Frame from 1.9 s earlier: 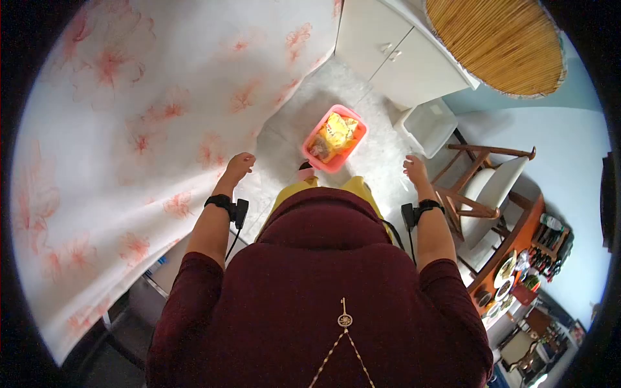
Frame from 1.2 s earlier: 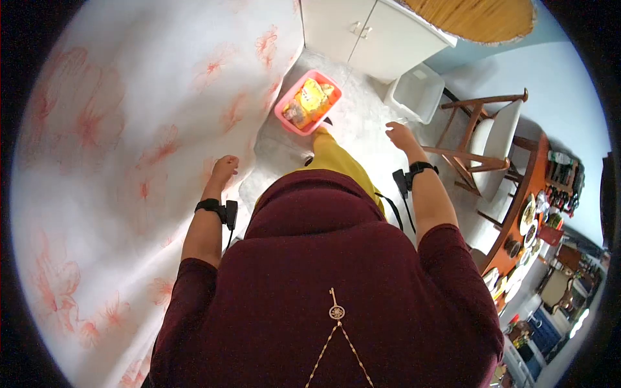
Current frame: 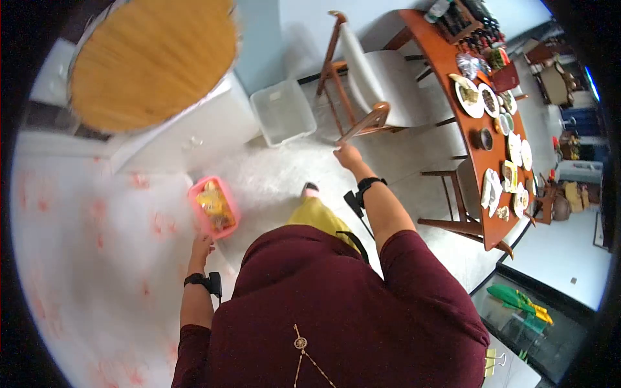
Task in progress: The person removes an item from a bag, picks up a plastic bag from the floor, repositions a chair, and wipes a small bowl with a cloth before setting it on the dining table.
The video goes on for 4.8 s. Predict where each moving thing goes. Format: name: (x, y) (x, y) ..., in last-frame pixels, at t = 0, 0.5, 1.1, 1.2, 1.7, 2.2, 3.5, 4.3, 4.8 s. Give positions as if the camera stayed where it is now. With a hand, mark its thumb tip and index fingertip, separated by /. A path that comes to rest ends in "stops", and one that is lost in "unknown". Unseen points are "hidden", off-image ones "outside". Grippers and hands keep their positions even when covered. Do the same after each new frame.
wooden chair with grey cushions: (376, 82) (369, 81) (373, 82) (375, 83) (388, 86) (390, 83) (394, 76) stops
left hand: (211, 234)/(213, 237) (297, 108)/(297, 110) (364, 42)/(340, 43) (366, 46)/(345, 46) (387, 57)/(370, 50) (397, 53)/(378, 46) (334, 74)/(324, 76) (361, 84)/(354, 83) (365, 82)/(358, 81)
right hand: (334, 152)/(337, 144) (390, 115)/(379, 118) (383, 105)/(380, 111) (387, 107)/(385, 113) (420, 112)/(415, 117) (425, 108)/(422, 113) (428, 99)/(423, 105) stops

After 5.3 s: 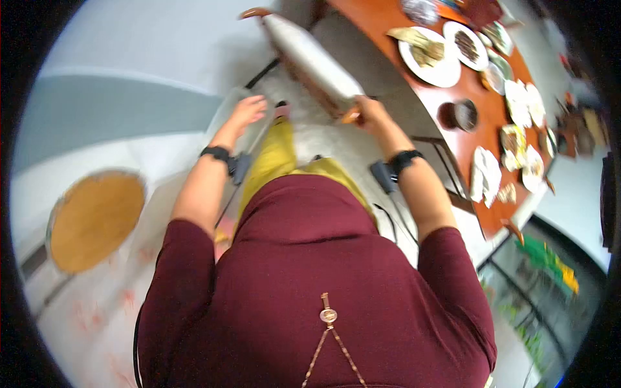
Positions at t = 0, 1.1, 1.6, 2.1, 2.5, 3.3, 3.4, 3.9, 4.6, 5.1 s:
wooden chair with grey cushions: (312, 63) (321, 60) (325, 58) (319, 60) (331, 67) stops
small dark brown bowl: (463, 114) (463, 114) (463, 114) (458, 112) (434, 121) (418, 188) (419, 195) (442, 185) (472, 186) (490, 193)
white cloth: (485, 176) (485, 176) (485, 176) (485, 176) (485, 176) (485, 176) (485, 176) (485, 176) (484, 170) (494, 185)
left hand: (264, 102)/(263, 98) (290, 71)/(291, 70) (321, 62)/(304, 48) (318, 70)/(301, 48) (318, 111)/(308, 105) (401, 202)/(398, 173) (408, 205)/(404, 172) (428, 183)/(429, 163) (461, 185)/(457, 166) (483, 192)/(479, 173)
right hand: (356, 96)/(351, 105) (361, 95)/(356, 105) (456, 126)/(443, 126) (455, 120)/(453, 120) (437, 129)/(434, 131) (420, 197)/(415, 195) (419, 197)/(412, 194) (465, 182)/(467, 172) (488, 176)/(492, 165) (498, 200)/(504, 188)

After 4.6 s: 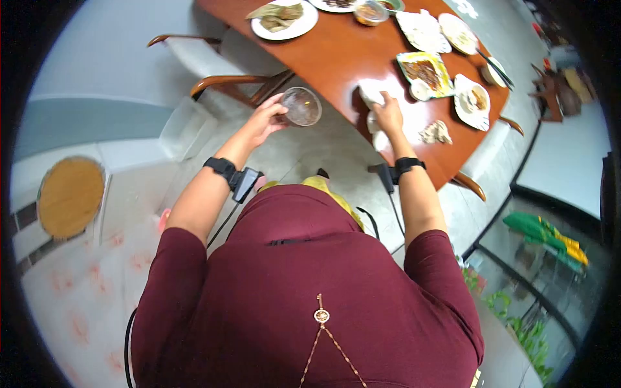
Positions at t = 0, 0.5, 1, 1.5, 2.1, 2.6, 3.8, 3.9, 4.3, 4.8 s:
small dark brown bowl: (300, 107) (340, 109) (344, 118) (345, 139) (372, 194) (419, 246) (491, 263) (497, 255) (517, 226) (528, 199)
white cloth: (376, 105) (362, 105) (386, 132) (391, 163) (397, 222) (423, 251) (477, 254) (480, 248) (507, 226) (518, 201)
left hand: (285, 109)/(289, 96) (325, 110)/(328, 96) (328, 117)/(334, 103) (329, 134)/(342, 122) (359, 182)/(375, 170) (413, 237)/(423, 220) (485, 257)/(491, 247) (492, 248)/(497, 239) (513, 222)/(515, 210) (524, 198)/(524, 185)
right hand: (375, 106)/(380, 93) (366, 117)/(374, 102) (387, 138)/(407, 125) (394, 168)/(413, 162) (396, 231)/(414, 229) (418, 272)/(431, 265) (484, 259)/(486, 255) (486, 252)/(490, 244) (515, 230)/(519, 222) (527, 202)/(523, 197)

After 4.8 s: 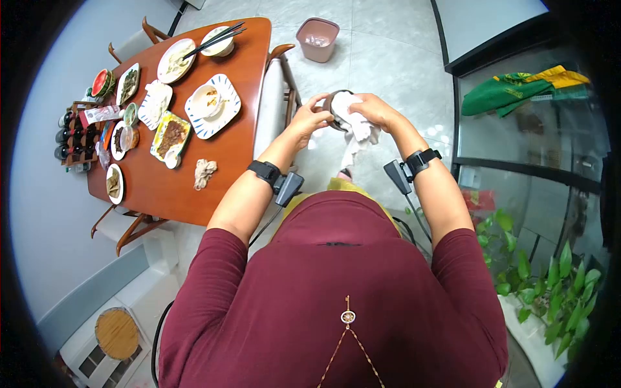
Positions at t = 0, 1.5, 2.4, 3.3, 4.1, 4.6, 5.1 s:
small dark brown bowl: (340, 110) outside outside (277, 2) (225, 110) stops
white cloth: (353, 118) outside outside outside outside outside outside
left hand: (332, 116)/(330, 97) outside outside (280, 7)/(266, 13) (228, 115)/(230, 124) (222, 116)/(225, 129) (225, 119)/(227, 129)
right hand: (351, 110)/(347, 110) outside outside outside outside outside outside

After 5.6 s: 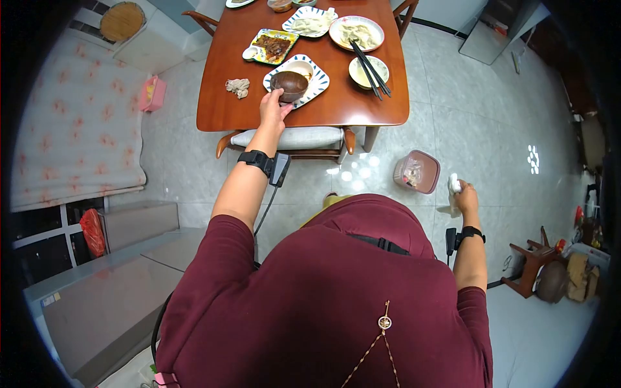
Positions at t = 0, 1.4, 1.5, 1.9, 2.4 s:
white cloth: (453, 191) (432, 177) (426, 172) (377, 145) (321, 144)
left hand: (281, 90)/(281, 90) (278, 100)/(274, 102) (275, 105)/(273, 106) (309, 124)/(311, 109) (301, 139)/(315, 131)
right hand: (460, 194)/(459, 181) (439, 180)/(437, 165) (433, 175)/(430, 159) (389, 144)/(380, 122) (334, 135)/(323, 106)

